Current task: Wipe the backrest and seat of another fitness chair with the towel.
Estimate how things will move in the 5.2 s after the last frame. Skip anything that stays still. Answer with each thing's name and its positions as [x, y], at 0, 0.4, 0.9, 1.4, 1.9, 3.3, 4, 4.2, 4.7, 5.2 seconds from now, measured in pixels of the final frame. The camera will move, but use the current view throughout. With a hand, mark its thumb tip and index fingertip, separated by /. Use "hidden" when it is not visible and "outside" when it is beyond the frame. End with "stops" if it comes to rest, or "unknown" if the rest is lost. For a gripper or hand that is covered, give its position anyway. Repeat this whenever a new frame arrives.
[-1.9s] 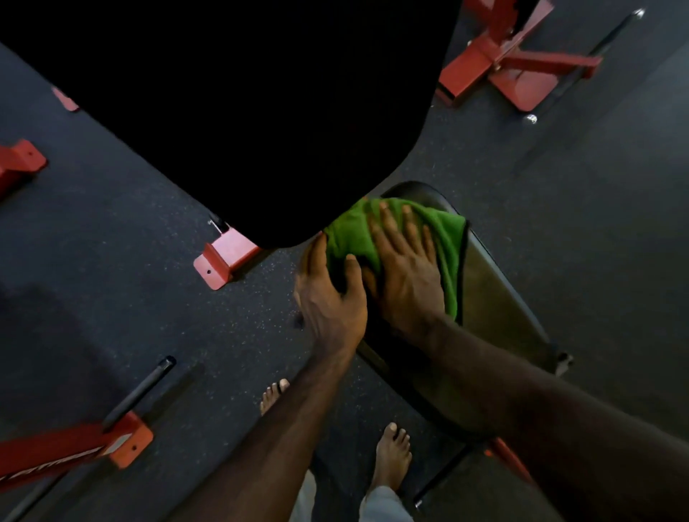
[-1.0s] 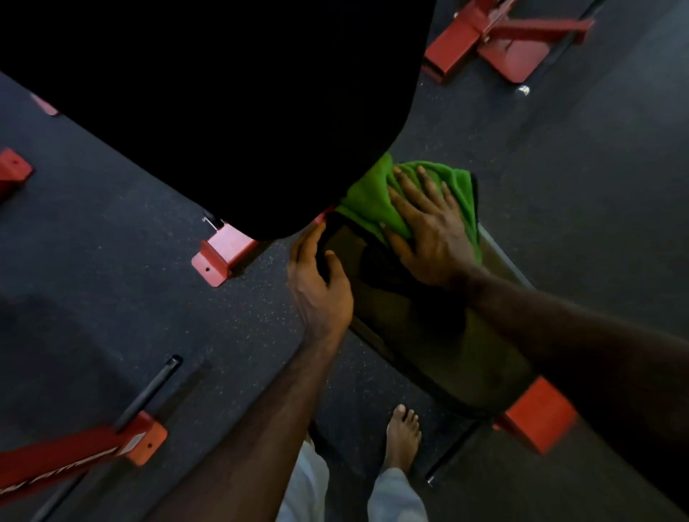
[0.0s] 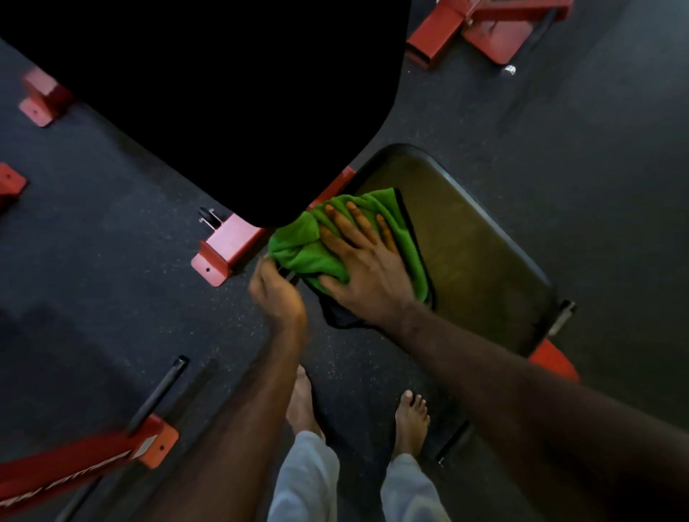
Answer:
green and navy microfiber towel: [353, 248] [373, 286] [386, 290] [398, 300] [371, 268] [465, 214] [442, 188] [412, 157] [404, 198] [420, 283]
left hand: [269, 261]/[281, 249] [287, 262]/[298, 248] [294, 252]/[304, 238] [307, 247]/[301, 235] [308, 234]/[306, 220] [412, 205]/[385, 175] [433, 206]/[385, 172] [435, 211]/[384, 172] [340, 213]/[331, 195] [373, 266]/[352, 229]
right hand: [320, 273]/[321, 222] [352, 320]/[356, 260] [355, 323]/[372, 257] [373, 339]/[383, 274] [325, 301]/[347, 230] [452, 215]/[478, 182] [427, 207]/[438, 164] [408, 138]/[416, 141] [358, 226]/[362, 182] [373, 320]/[388, 259]

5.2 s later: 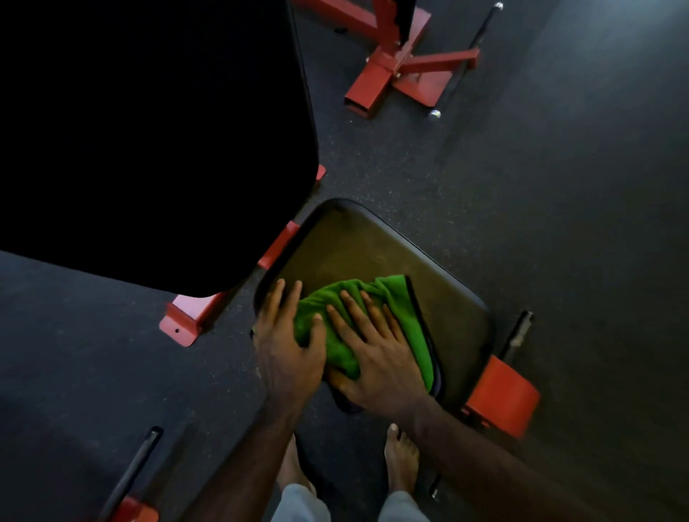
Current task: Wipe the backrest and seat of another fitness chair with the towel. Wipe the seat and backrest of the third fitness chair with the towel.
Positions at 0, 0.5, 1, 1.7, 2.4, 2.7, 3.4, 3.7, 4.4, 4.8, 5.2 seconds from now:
green and navy microfiber towel: [366, 325] [431, 367] [463, 341] outside hidden hidden hidden hidden hidden hidden hidden
left hand: [317, 317]/[297, 283] [388, 364]/[378, 320] [419, 370]/[401, 332] [552, 427]/[464, 389] unknown
right hand: [326, 368]/[333, 307] [413, 428]/[456, 344] [453, 389]/[479, 346] outside/[616, 521] unknown

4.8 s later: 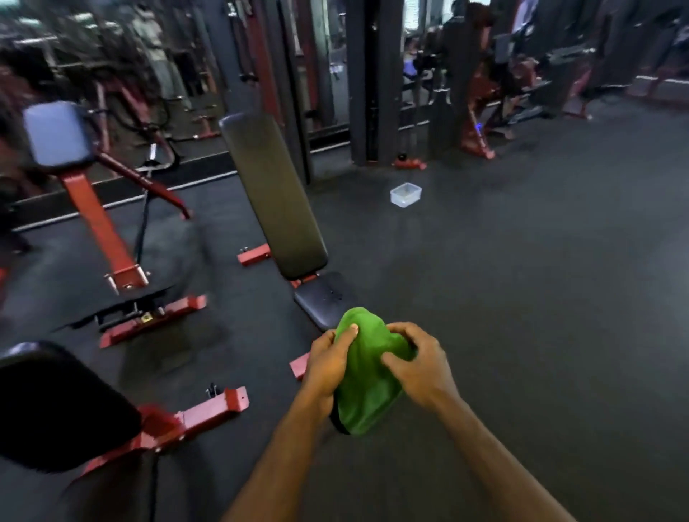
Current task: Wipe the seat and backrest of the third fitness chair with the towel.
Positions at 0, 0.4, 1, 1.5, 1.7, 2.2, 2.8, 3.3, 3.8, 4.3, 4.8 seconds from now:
green and navy microfiber towel: [367, 368] [319, 331] [272, 282] [309, 262] [316, 280] [334, 296] [334, 300] [334, 294] [337, 292] [337, 287] [339, 294]
left hand: [357, 326]/[358, 337] [294, 289]/[297, 302] [268, 257]/[269, 268] [300, 255]/[299, 254] [310, 269]/[307, 270] [323, 282]/[325, 279] [324, 273]/[323, 274] stops
right hand: [381, 359]/[384, 333] [316, 305]/[315, 296] [273, 260]/[276, 268] [316, 255]/[320, 263] [323, 273]/[328, 281] [326, 293]/[342, 291] [325, 291]/[335, 285] [323, 290]/[329, 282] [338, 271]/[344, 278] [331, 278]/[335, 275] [340, 282]/[347, 288]

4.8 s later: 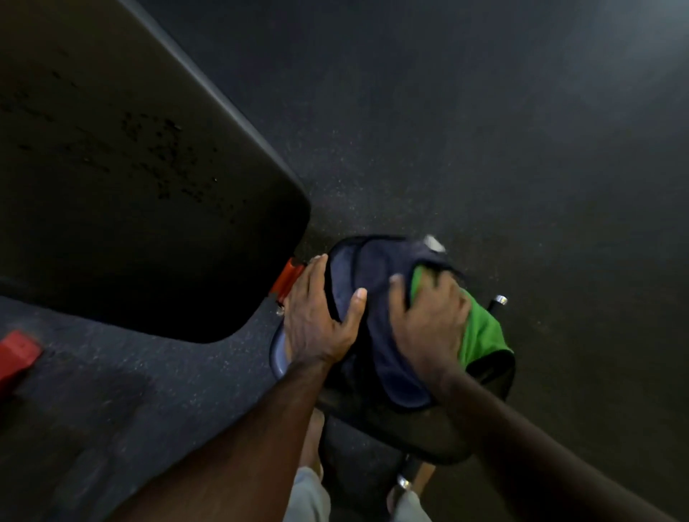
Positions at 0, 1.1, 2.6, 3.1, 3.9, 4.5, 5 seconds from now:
green and navy microfiber towel: [415, 317] [453, 371] [454, 381] [389, 368] [371, 308] [360, 296] [323, 353]
left hand: [360, 286]/[323, 259] [363, 290]/[325, 258] [372, 294]/[330, 257] [338, 277]/[323, 255] [297, 274]/[309, 277] [287, 273]/[304, 281] [292, 286]/[294, 282]
right hand: [399, 281]/[417, 281] [422, 357]/[457, 344] [431, 361]/[475, 356] [357, 386]/[410, 356] [352, 277]/[391, 256] [334, 289]/[350, 259] [272, 375]/[296, 339]

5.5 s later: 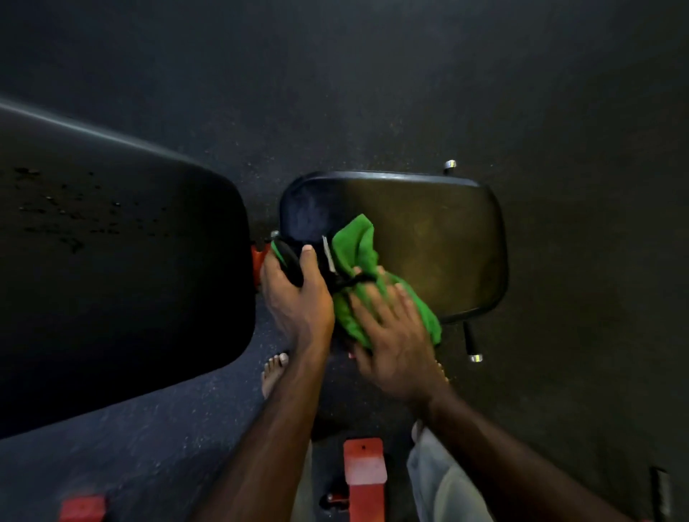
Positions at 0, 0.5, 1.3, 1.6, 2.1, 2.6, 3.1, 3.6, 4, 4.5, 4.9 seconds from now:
green and navy microfiber towel: [364, 285] [434, 260] [473, 248] [478, 237] [476, 208] [461, 195] [488, 260] [465, 250] [395, 239] [389, 187] [372, 183]
left hand: [303, 245]/[284, 240] [373, 226]/[353, 202] [386, 229]/[364, 203] [392, 227]/[371, 199] [416, 217]/[396, 192] [412, 222]/[392, 197] [411, 223]/[393, 198] [386, 240]/[376, 214] [316, 244]/[297, 218] [311, 245]/[279, 224] [308, 247]/[274, 231]
right hand: [352, 333]/[354, 290] [429, 288]/[449, 246] [466, 255]/[495, 238] [479, 233]/[506, 231] [454, 212]/[483, 180] [472, 168]/[471, 183] [479, 275]/[513, 260] [427, 276]/[464, 241] [353, 267]/[363, 217] [364, 202]/[373, 162] [328, 187]/[344, 159]

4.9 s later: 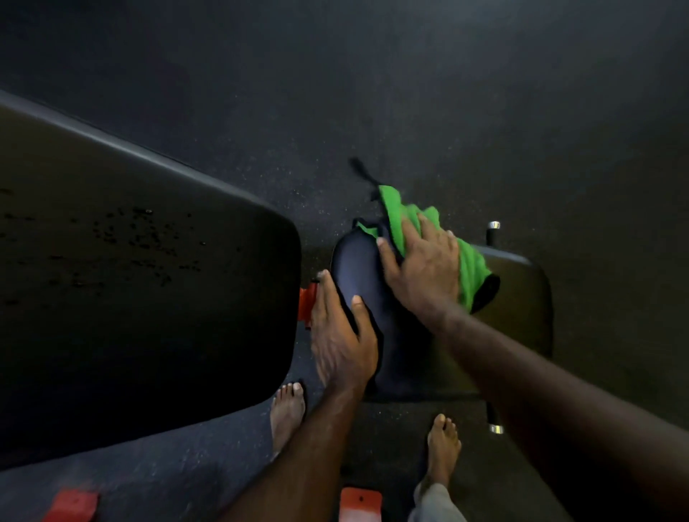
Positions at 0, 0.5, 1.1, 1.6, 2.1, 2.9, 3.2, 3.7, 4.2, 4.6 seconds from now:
green and navy microfiber towel: [425, 245] [364, 237] [447, 257] [466, 270] [523, 299] [533, 312] [539, 348] [501, 342] [452, 330] [391, 328]
left hand: [354, 298]/[324, 275] [346, 301]/[327, 277] [352, 299]/[326, 275] [374, 296]/[357, 263] [442, 270]/[430, 238] [442, 270]/[428, 240] [443, 270]/[429, 239] [434, 270]/[424, 234] [336, 321]/[324, 302] [301, 317]/[307, 313]
right hand: [383, 243]/[401, 218] [348, 277]/[338, 248] [406, 255]/[421, 239] [440, 311]/[450, 275] [471, 262]/[490, 240] [489, 323]/[492, 286] [517, 352]/[536, 318] [474, 378]/[469, 338] [393, 400]/[418, 338] [356, 405]/[343, 361]

